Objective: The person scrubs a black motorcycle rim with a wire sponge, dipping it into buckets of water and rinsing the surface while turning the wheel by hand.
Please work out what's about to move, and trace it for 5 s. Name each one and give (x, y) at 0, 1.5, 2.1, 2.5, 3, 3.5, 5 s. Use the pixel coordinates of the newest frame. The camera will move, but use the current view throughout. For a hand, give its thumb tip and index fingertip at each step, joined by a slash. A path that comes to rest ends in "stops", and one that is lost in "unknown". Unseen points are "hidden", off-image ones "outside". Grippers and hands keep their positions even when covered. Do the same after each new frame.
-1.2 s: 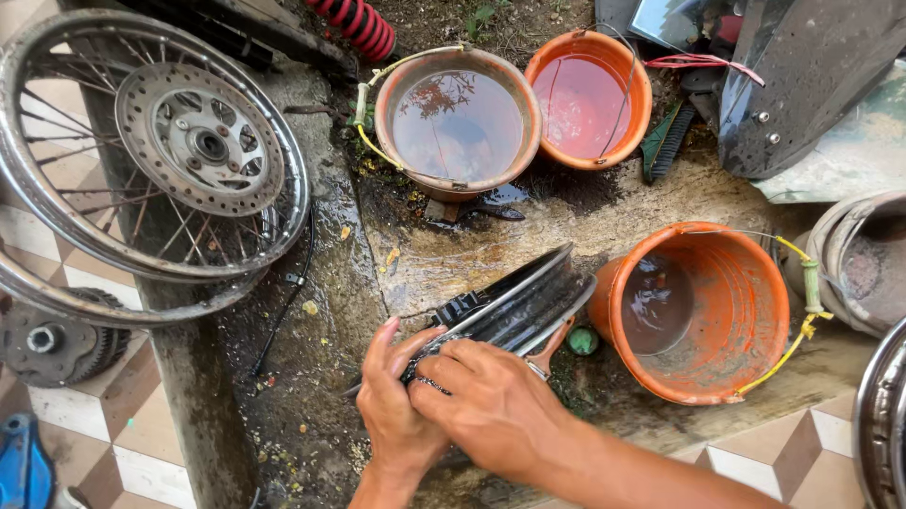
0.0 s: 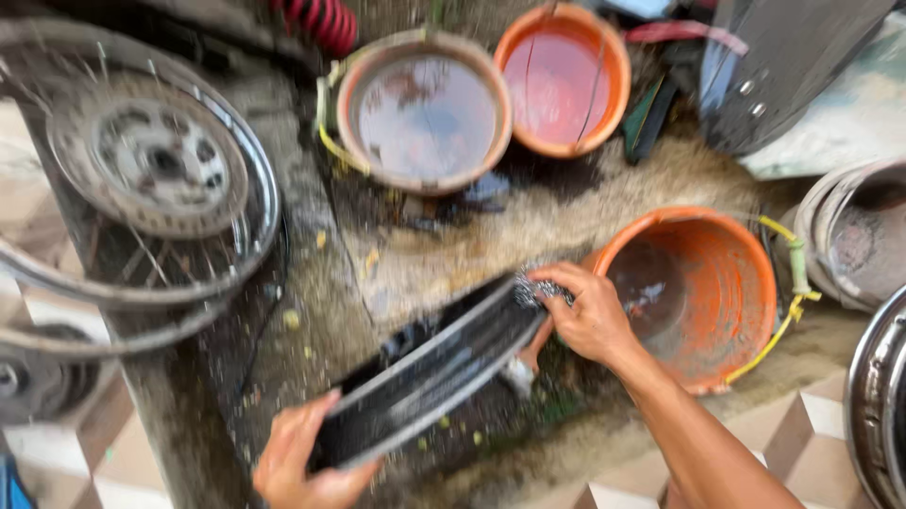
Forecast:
black motorcycle rim: (425, 375) (397, 394) (401, 385) (407, 354) (409, 323) (409, 325) (392, 313)
steel wire sponge: (539, 291) hidden (504, 310) (482, 399) stops
left hand: (374, 447)/(327, 401) (362, 450)/(324, 402) (356, 446)/(307, 397) (362, 363)/(347, 311) (365, 288)/(379, 257) (410, 431)/(411, 408) (434, 427)/(446, 404)
right hand: (552, 303)/(533, 281) (454, 385)/(456, 381) (510, 310)/(506, 308) (623, 305)/(615, 302) (553, 278)/(532, 316) (660, 232)/(644, 241) (652, 261)/(639, 272)

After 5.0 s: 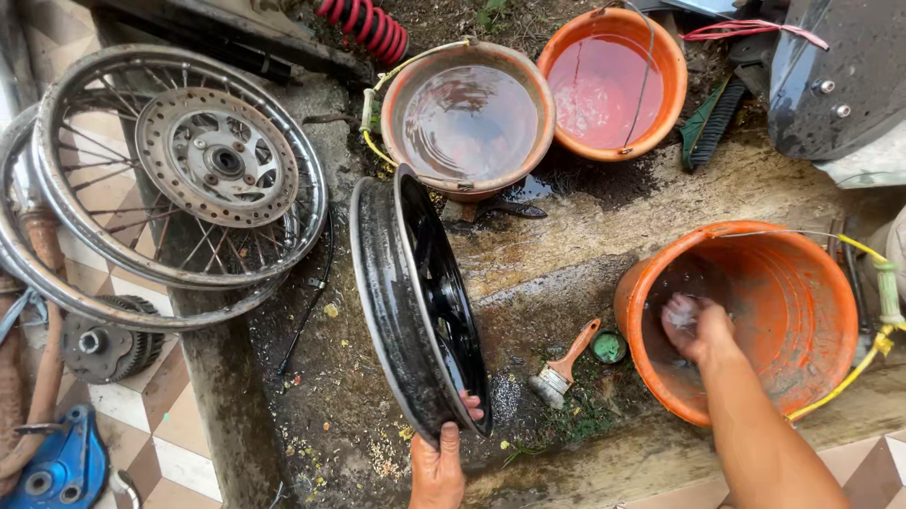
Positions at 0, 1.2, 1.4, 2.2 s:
black motorcycle rim: (420, 304) (426, 282) (417, 278) (416, 357)
left hand: (449, 422)/(464, 401) (482, 386)/(499, 377) (457, 377)/(476, 373) (436, 402)/(377, 372)
right hand: (707, 279)/(691, 290) (534, 374)/(517, 401) (483, 396)/(473, 375) (502, 443)/(507, 442)

